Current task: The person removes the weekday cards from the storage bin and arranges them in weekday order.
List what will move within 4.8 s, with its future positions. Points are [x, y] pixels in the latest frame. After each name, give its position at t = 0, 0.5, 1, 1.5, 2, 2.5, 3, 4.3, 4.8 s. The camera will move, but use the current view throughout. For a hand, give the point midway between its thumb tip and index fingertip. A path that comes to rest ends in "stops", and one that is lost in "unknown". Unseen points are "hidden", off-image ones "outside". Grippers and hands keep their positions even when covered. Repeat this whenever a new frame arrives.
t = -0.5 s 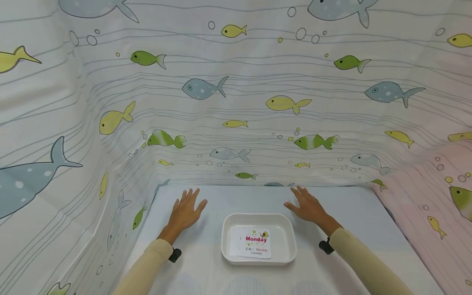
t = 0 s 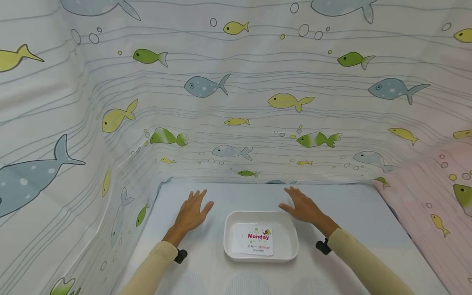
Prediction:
left hand: [204, 197] [208, 203] [217, 214] [225, 223] [228, 226] [225, 227] stops
right hand: [279, 198] [273, 202] [267, 208] [257, 217] [254, 219] [250, 223] [250, 223] [250, 236] [251, 237]

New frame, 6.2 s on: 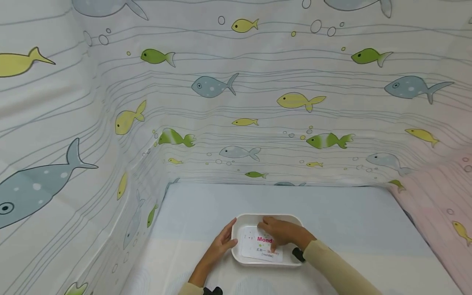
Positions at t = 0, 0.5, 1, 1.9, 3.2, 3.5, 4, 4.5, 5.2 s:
Monday card: [268, 243] [269, 243] [268, 233] [280, 211] [314, 193] [310, 194] [304, 200] [303, 203] [302, 204]
right hand: [260, 242] [256, 236] [258, 228] [277, 209] [315, 189] [311, 190] [305, 196] [304, 200] [303, 202]

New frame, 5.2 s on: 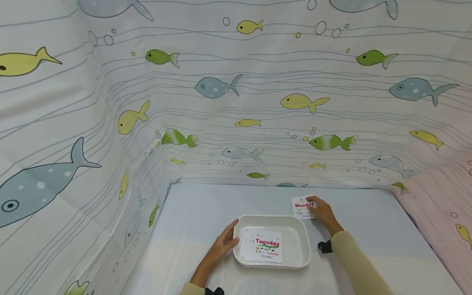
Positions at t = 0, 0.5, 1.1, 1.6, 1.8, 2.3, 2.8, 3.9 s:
right hand: [305, 205] [305, 207] [305, 208] [306, 207] [309, 205] [312, 205] [311, 204] [290, 203]

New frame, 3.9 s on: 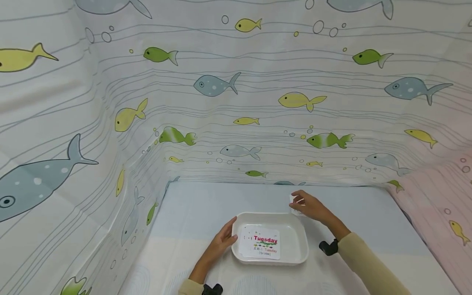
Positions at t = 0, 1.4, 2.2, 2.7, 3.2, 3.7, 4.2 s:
right hand: [287, 201] [260, 221] [258, 225] [259, 237] [259, 239] stops

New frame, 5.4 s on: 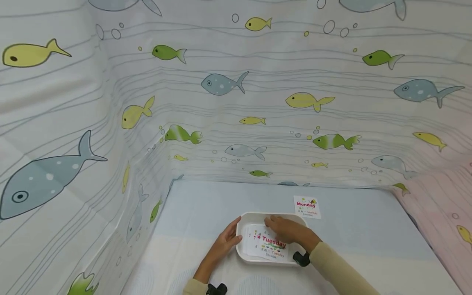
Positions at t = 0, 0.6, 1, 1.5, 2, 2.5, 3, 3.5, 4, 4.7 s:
Tuesday card: [274, 244] [274, 243] [274, 238] [281, 225] [288, 210] [298, 208] [322, 205] [334, 204] stops
right hand: [267, 235] [264, 230] [269, 229] [278, 217] [290, 204] [300, 203] [325, 199] [336, 198] stops

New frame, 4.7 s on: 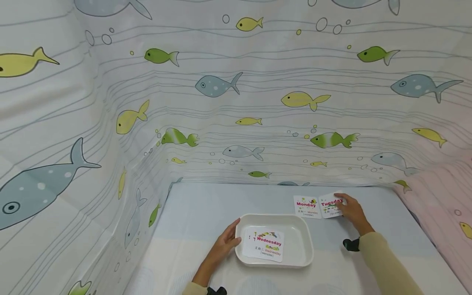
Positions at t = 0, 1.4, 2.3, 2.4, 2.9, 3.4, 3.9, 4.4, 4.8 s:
right hand: [335, 200] [334, 208] [334, 210] [334, 208] [337, 208] [331, 206] [322, 205] [312, 202] [305, 202]

